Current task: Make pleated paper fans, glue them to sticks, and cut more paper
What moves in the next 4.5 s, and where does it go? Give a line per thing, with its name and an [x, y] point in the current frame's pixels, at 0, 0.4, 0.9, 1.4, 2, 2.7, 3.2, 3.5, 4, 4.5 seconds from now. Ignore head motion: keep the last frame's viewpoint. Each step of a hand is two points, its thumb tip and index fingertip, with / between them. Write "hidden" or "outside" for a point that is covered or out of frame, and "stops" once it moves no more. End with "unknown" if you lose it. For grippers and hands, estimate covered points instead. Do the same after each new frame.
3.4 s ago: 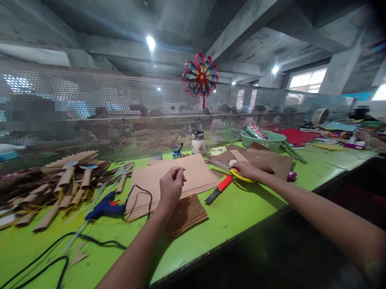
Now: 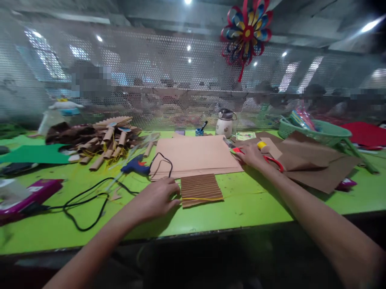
yellow string: hidden hidden hidden hidden [198, 194] [199, 199] [204, 200] [204, 199] [201, 174] [199, 169]
left hand: [180, 200]/[180, 199] [180, 196]/[178, 201] [184, 191]/[184, 191] [180, 191]/[181, 192] [179, 190]/[179, 195] [184, 197]/[183, 202] [179, 200]/[177, 204] [179, 200]/[177, 205] [184, 177]/[180, 180] [180, 168]/[179, 166]

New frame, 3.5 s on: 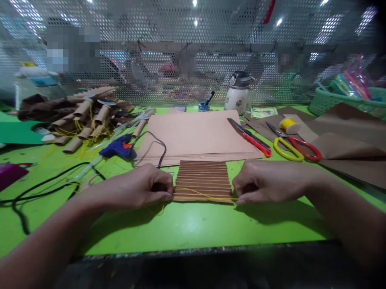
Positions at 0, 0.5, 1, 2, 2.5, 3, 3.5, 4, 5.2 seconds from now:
yellow string: [200, 193] [200, 193] [200, 193] [200, 195] [203, 201] [203, 199] [200, 199] [200, 199] hidden
yellow string: [203, 198] [200, 163] [199, 154] [198, 153] [198, 153] [198, 153] [198, 153] hidden hidden
left hand: [168, 197]/[166, 203] [174, 166]/[170, 170] [173, 152]/[172, 150] [163, 181]/[162, 192] unknown
right hand: [243, 202]/[250, 207] [226, 157]/[231, 164] [224, 154]/[225, 157] [243, 205]/[246, 196] [246, 200]/[251, 199] [252, 193]/[254, 192] [224, 185]/[225, 184] [207, 213]/[194, 166] [204, 180]/[207, 182]

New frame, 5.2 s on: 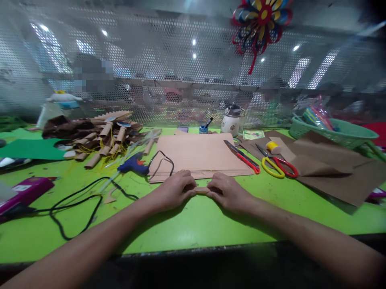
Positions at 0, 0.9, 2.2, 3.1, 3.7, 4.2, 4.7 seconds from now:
pleated brown paper: [202, 190] [195, 152] [191, 160] [193, 164] [197, 163] [195, 166] [195, 162]
left hand: [198, 191]/[195, 192] [202, 158]/[206, 156] [196, 163]/[197, 166] [196, 161]/[195, 165] [198, 162]/[199, 165] [171, 150]/[175, 156] [178, 157]/[184, 153]
right hand: [208, 192]/[210, 194] [196, 160]/[197, 163] [189, 171]/[195, 184] [189, 177]/[194, 189] [192, 176]/[194, 185] [191, 175]/[193, 185] [193, 174]/[199, 186]

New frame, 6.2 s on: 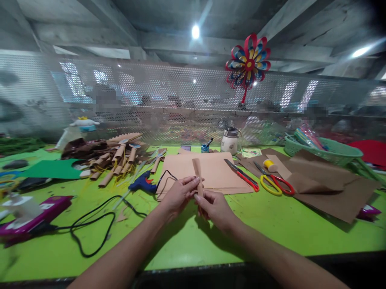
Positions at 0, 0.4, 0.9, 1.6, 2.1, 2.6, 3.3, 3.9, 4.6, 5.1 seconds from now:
pleated brown paper: [198, 181] [198, 182] [201, 184] [199, 183] [204, 188] [204, 193] [202, 200] [203, 199] [203, 199] [205, 202]
left hand: [202, 181]/[203, 182] [202, 180]/[203, 182] [204, 184]/[206, 188] [201, 183]/[204, 185] [206, 188]/[206, 192] [208, 190]/[209, 195] [207, 192]/[211, 204] [207, 196]/[213, 203] [210, 197]/[212, 201] [212, 197]/[213, 199]
right hand: [194, 195]/[198, 206] [199, 191]/[201, 208] [208, 178]/[205, 196] [205, 182]/[208, 196] [208, 179]/[209, 191] [206, 187]/[208, 189] [204, 195]/[207, 195] [204, 194]/[208, 194] [204, 191]/[208, 192] [205, 186]/[210, 190]

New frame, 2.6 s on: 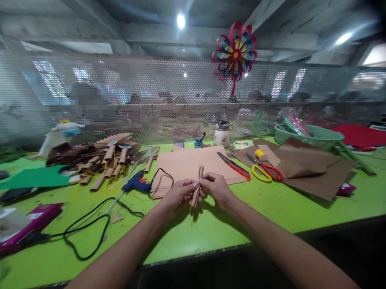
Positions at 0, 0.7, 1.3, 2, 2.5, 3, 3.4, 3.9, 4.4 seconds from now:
pleated brown paper: [197, 187] [196, 194] [196, 193] [197, 193] [199, 196] [198, 198] [200, 200] [202, 200] [198, 197]
yellow string: [193, 217] [191, 223] [192, 222] [194, 221] [195, 223] [193, 223] [194, 226] [194, 224] [192, 222]
left hand: [201, 184]/[202, 189] [200, 186]/[205, 197] [200, 190]/[206, 196] [203, 191]/[205, 194] [204, 191]/[206, 192] [207, 191]/[206, 194] [211, 195]/[206, 197] [212, 194]/[208, 199] [208, 193]/[205, 196]
right hand: [199, 181]/[201, 183] [197, 189]/[200, 189] [197, 188]/[201, 188] [197, 186]/[201, 186] [198, 181]/[203, 184] [199, 179]/[202, 180] [203, 176]/[206, 178] [205, 174]/[209, 176] [205, 173]/[208, 176]

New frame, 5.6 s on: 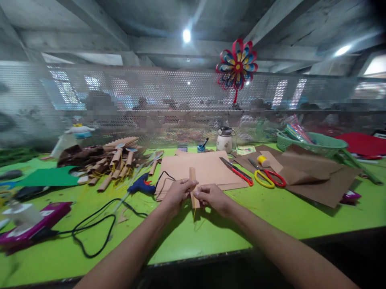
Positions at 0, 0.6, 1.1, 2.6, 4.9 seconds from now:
blue hot glue gun: [141, 185] [141, 185] [141, 185] [141, 185] [146, 159]
right hand: [192, 193]/[200, 201] [194, 194]/[200, 202] [194, 196]/[199, 202] [191, 200]/[197, 203] [146, 161]/[150, 161]

